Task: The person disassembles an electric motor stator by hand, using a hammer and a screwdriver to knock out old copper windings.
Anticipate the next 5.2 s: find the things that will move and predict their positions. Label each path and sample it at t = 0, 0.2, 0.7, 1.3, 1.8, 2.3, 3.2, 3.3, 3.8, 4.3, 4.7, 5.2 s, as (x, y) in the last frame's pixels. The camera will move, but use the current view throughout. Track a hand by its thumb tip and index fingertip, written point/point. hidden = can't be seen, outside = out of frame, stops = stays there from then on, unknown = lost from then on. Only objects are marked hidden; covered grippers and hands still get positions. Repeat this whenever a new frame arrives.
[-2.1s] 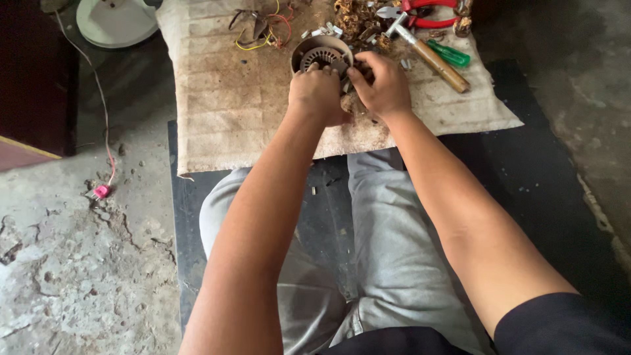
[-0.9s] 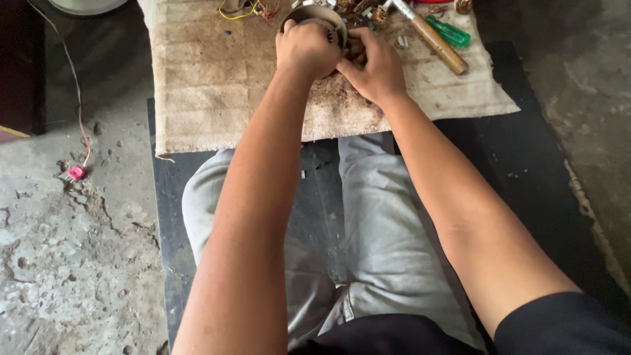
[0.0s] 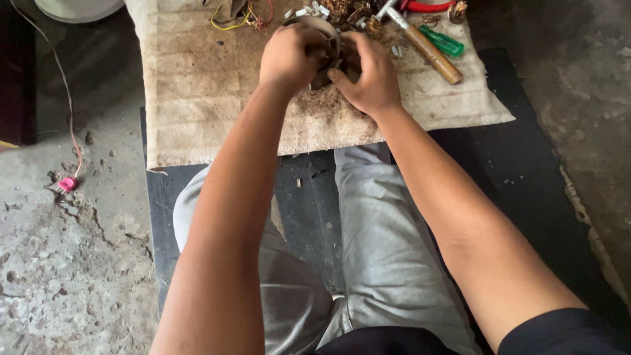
left hand: (320, 52)/(323, 43) (324, 72)/(327, 58) (321, 68)/(315, 60) (325, 67)/(320, 61) (329, 62)/(318, 58) (312, 66)/(317, 58) (329, 100)/(302, 34) (331, 95)/(300, 29) (327, 91)/(298, 31) (328, 87)/(296, 31) (331, 76)/(284, 30) (323, 86)/(289, 34)
right hand: (327, 70)/(344, 39) (328, 73)/(339, 40) (337, 66)/(343, 50) (332, 68)/(345, 49) (337, 68)/(344, 52) (324, 84)/(325, 57) (328, 93)/(319, 57) (330, 91)/(314, 60) (327, 87)/(311, 61) (332, 83)/(318, 57) (340, 68)/(315, 48) (329, 80)/(320, 51)

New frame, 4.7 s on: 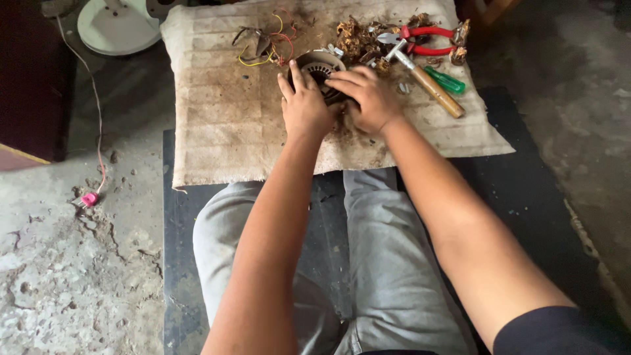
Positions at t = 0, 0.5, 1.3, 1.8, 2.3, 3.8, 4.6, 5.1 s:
right hand: (349, 101)/(327, 83) (339, 111)/(332, 86) (334, 97)/(330, 86) (334, 95)/(324, 83) (330, 65)/(328, 63) (328, 90)/(328, 83) (327, 90)/(335, 86) (322, 83)/(335, 81)

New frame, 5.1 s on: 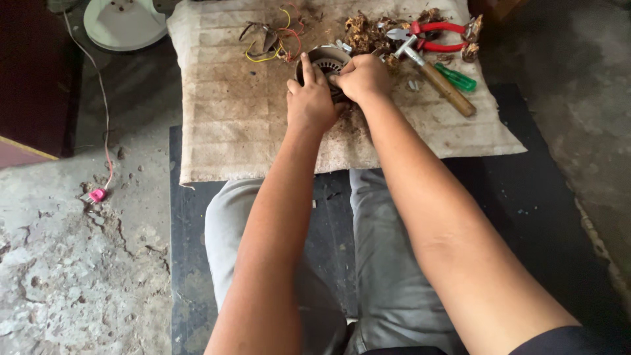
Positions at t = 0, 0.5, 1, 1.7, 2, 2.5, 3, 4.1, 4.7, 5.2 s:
right hand: (330, 80)/(343, 77) (329, 81)/(343, 80) (334, 77)/(345, 77) (335, 89)/(346, 84) (330, 84)/(346, 78) (333, 86)/(347, 82) (336, 87)/(350, 86) (357, 76)/(362, 76) (357, 75)/(359, 74) (359, 83)/(361, 83)

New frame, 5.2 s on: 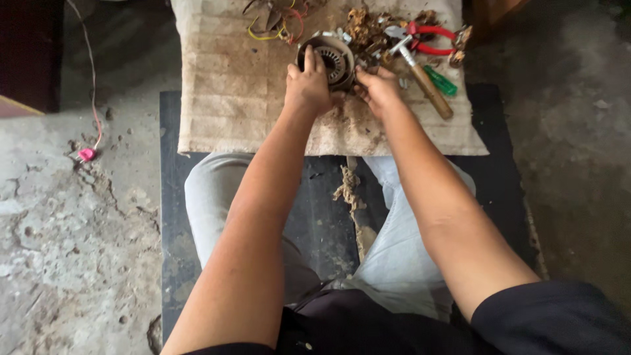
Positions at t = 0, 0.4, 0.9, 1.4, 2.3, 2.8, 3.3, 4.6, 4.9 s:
left hand: (342, 100)/(313, 51) (347, 92)/(318, 46) (346, 87)/(315, 46) (326, 82)/(288, 33) (327, 86)/(292, 44) (329, 83)/(292, 40) (326, 86)/(294, 45) stops
right hand: (358, 70)/(361, 70) (363, 64)/(368, 64) (337, 57)/(348, 43) (346, 66)/(348, 59) (332, 47)/(322, 45) (331, 43)/(321, 43) (326, 45)/(318, 44) (328, 51)/(320, 49) (324, 52)/(313, 50)

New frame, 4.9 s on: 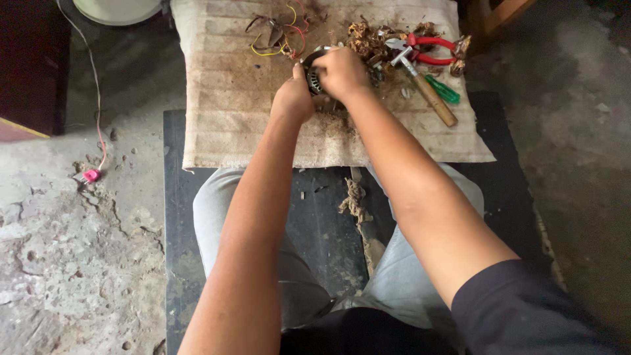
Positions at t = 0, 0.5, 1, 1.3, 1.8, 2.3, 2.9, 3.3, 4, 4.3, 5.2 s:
left hand: (328, 100)/(295, 68) (327, 100)/(296, 67) (328, 103)/(294, 68) (327, 100)/(296, 67) (326, 101)/(293, 64) (327, 100)/(293, 62) (326, 98)/(293, 59) (317, 95)/(292, 61) (313, 94)/(292, 55) (306, 92)/(293, 56) (325, 97)/(294, 57)
right hand: (325, 71)/(314, 69) (339, 61)/(334, 61) (327, 67)/(315, 64) (332, 58)/(327, 58) (330, 67)/(322, 63) (316, 72)/(313, 64) (320, 65)/(318, 60) (322, 83)/(313, 77) stops

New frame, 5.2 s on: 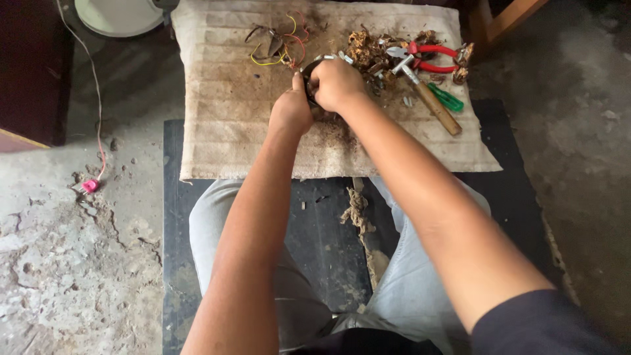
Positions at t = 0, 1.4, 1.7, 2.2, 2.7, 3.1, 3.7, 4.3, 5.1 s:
left hand: (325, 109)/(292, 69) (313, 100)/(295, 66) (318, 105)/(294, 66) (318, 106)/(293, 67) (321, 111)/(291, 70) (322, 110)/(292, 68) (327, 111)/(292, 68) (328, 111)/(293, 67) (310, 89)/(295, 61)
right hand: (322, 92)/(314, 88) (327, 93)/(316, 84) (314, 82)/(311, 72) (309, 81)/(304, 73) (307, 82)/(305, 73) (320, 89)/(313, 80) (310, 78)/(305, 71) (325, 89)/(315, 79) (338, 94)/(336, 87)

